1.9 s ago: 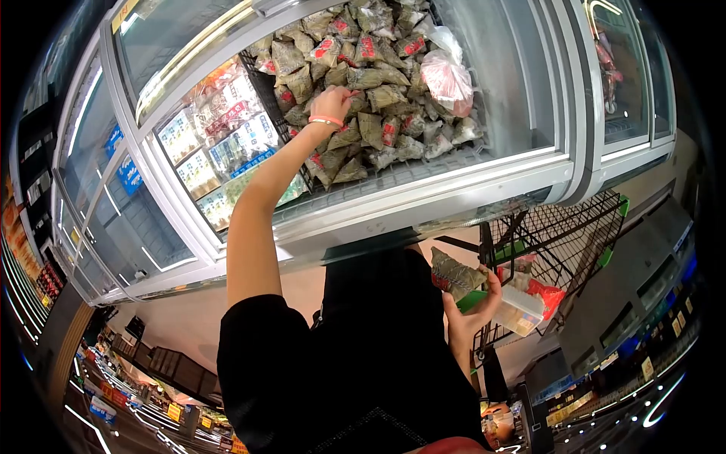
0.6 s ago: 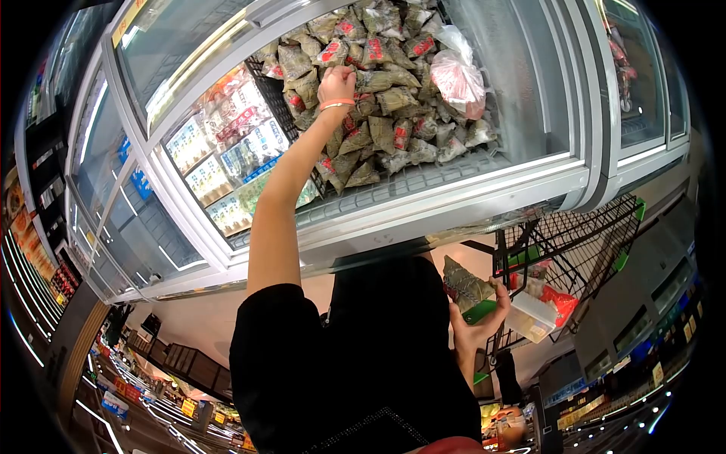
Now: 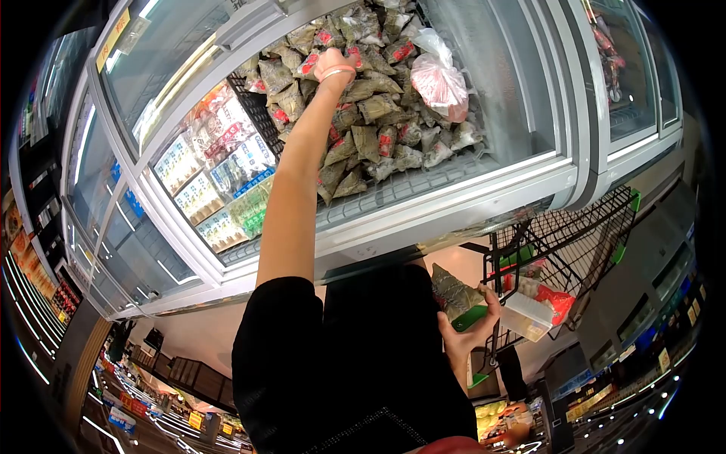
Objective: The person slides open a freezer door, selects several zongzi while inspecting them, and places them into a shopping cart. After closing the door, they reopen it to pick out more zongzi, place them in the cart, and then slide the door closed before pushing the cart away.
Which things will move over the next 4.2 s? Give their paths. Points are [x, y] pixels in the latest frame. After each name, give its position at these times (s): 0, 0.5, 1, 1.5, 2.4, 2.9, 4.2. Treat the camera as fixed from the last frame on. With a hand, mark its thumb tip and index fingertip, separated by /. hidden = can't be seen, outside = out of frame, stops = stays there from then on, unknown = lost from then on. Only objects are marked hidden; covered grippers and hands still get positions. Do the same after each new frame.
dark leaf-wrapped zongzi with red label: [455, 292] [455, 292] [456, 293] [456, 296] [448, 331] [445, 366] [496, 379]
green leaf-wrapped zongzi with red label: [356, 57] hidden hidden hidden [389, 145] [467, 341] [510, 391]
left hand: [358, 58]/[341, 65] [375, 67]/[344, 51] [375, 67]/[346, 51] [360, 64]/[320, 54] [351, 184]/[344, 148] [426, 378]/[451, 343] [492, 398]/[514, 392]
right hand: [442, 310]/[489, 290] [442, 310]/[489, 290] [443, 309]/[490, 290] [443, 311]/[492, 293] [435, 338]/[474, 327] [434, 370]/[466, 365] [511, 385]/[514, 369]

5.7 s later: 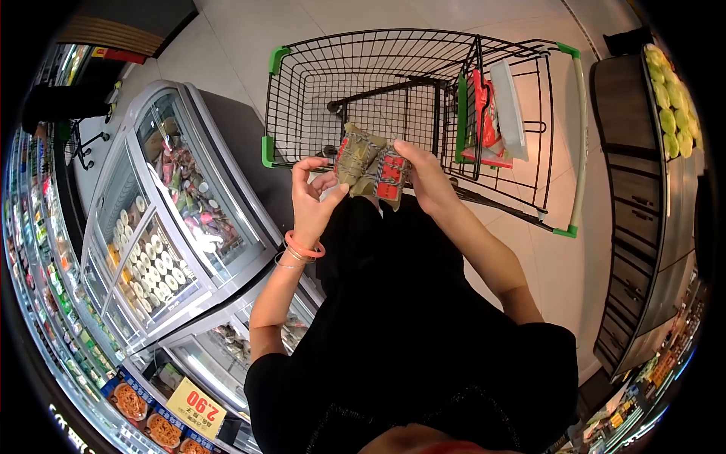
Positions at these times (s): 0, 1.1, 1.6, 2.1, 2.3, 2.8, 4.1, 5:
dark leaf-wrapped zongzi with red label: [389, 177] [393, 118] [389, 112] [387, 113] [386, 114] [379, 118] [378, 136] hidden
green leaf-wrapped zongzi with red label: [357, 157] [363, 107] [371, 104] [374, 112] [370, 112] [370, 112] [370, 112] hidden
left hand: [345, 186]/[321, 161] [362, 110]/[346, 106] [373, 112]/[364, 102] [363, 122]/[372, 105] [362, 124]/[373, 105] [349, 106]/[351, 97] [182, 185]/[181, 189] [290, 389]/[289, 385]
right hand: [399, 142]/[386, 148] [417, 100]/[406, 109] [408, 96]/[404, 108] [402, 97]/[402, 111] [400, 99]/[401, 113] [393, 104]/[393, 116] [386, 128]/[394, 131] [277, 319]/[278, 316]

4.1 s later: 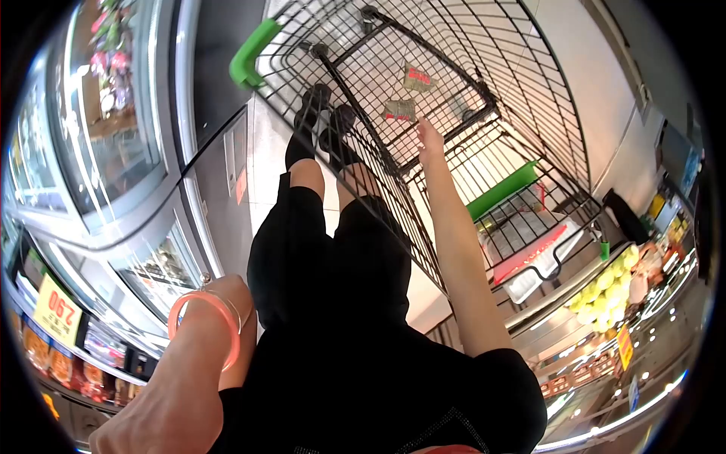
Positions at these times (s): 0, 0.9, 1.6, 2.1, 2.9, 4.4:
right hand: [419, 116]/[419, 119] [167, 314]/[167, 305] [112, 308]/[101, 308] [112, 308]/[102, 302] stops

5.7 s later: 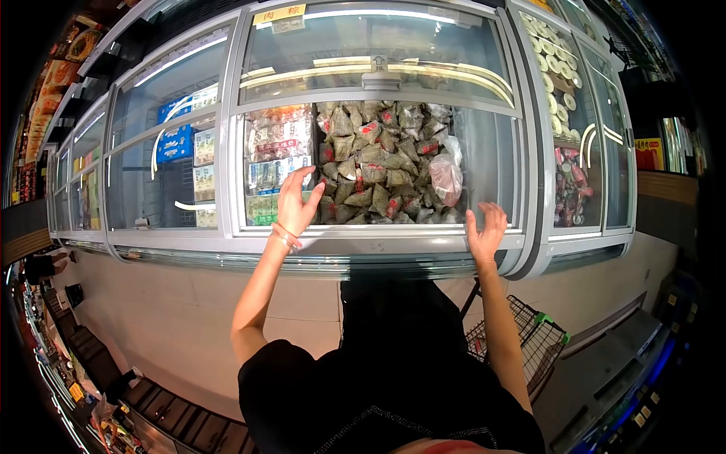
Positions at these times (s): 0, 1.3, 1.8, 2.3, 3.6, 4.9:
olive leaf-wrapped zongzi with red label: [327, 153] hidden hidden hidden [346, 131] [377, 202]
left hand: [323, 187]/[312, 169] [344, 156]/[336, 144] [348, 157]/[334, 145] [347, 154]/[335, 138] [357, 137]/[337, 135] [329, 199]/[327, 195]
right hand: [469, 213]/[481, 205] [468, 210]/[479, 200] [467, 212]/[480, 200] [468, 213]/[481, 200] [468, 213]/[481, 201] [416, 144]/[425, 116]

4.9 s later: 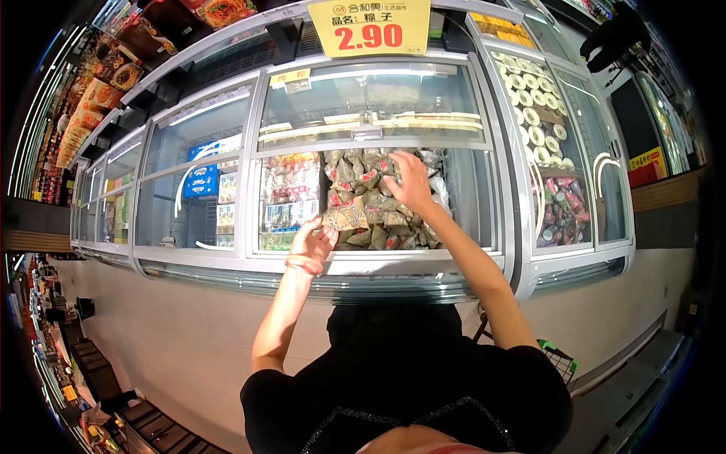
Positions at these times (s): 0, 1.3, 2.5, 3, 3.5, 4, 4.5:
olive leaf-wrapped zongzi with red label: [346, 216] [291, 244] [364, 108] [373, 58] stops
sliding glass freezer door: [368, 106] [370, 199] stops
left hand: [317, 219]/[317, 218] [264, 260]/[273, 252] [352, 121]/[338, 89] [367, 72]/[349, 47] [361, 74]/[345, 47] [364, 77]/[350, 49] [363, 78]/[351, 49]
right hand: [388, 179]/[394, 156] [364, 268]/[370, 245] [390, 106]/[382, 117] [393, 52]/[389, 62] [388, 54]/[380, 58] stops

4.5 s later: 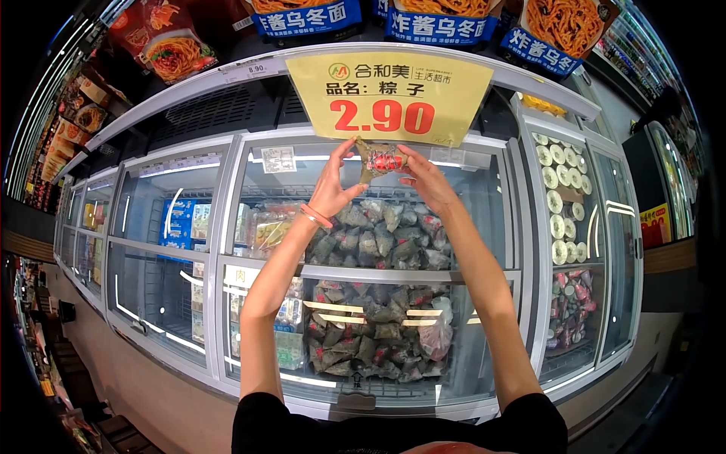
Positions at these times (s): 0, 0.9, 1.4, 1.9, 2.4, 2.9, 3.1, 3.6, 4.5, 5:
olive leaf-wrapped zongzi with red label: [380, 161] [382, 162] [384, 164] [388, 168] [391, 191] [402, 189] [391, 280] [368, 453] outside outside
left hand: [367, 188]/[353, 140] [372, 190]/[354, 143] [376, 191]/[358, 144] [378, 193]/[361, 148] [377, 219]/[361, 169] [389, 215]/[372, 171] [377, 317]/[354, 262] outside/[338, 444] outside outside
right hand: [409, 159]/[399, 148] [410, 156]/[400, 156] [414, 157]/[402, 163] [417, 161]/[405, 168] [426, 183]/[411, 192] [436, 179]/[422, 191] [438, 266]/[421, 276] [407, 450]/[387, 446] outside outside

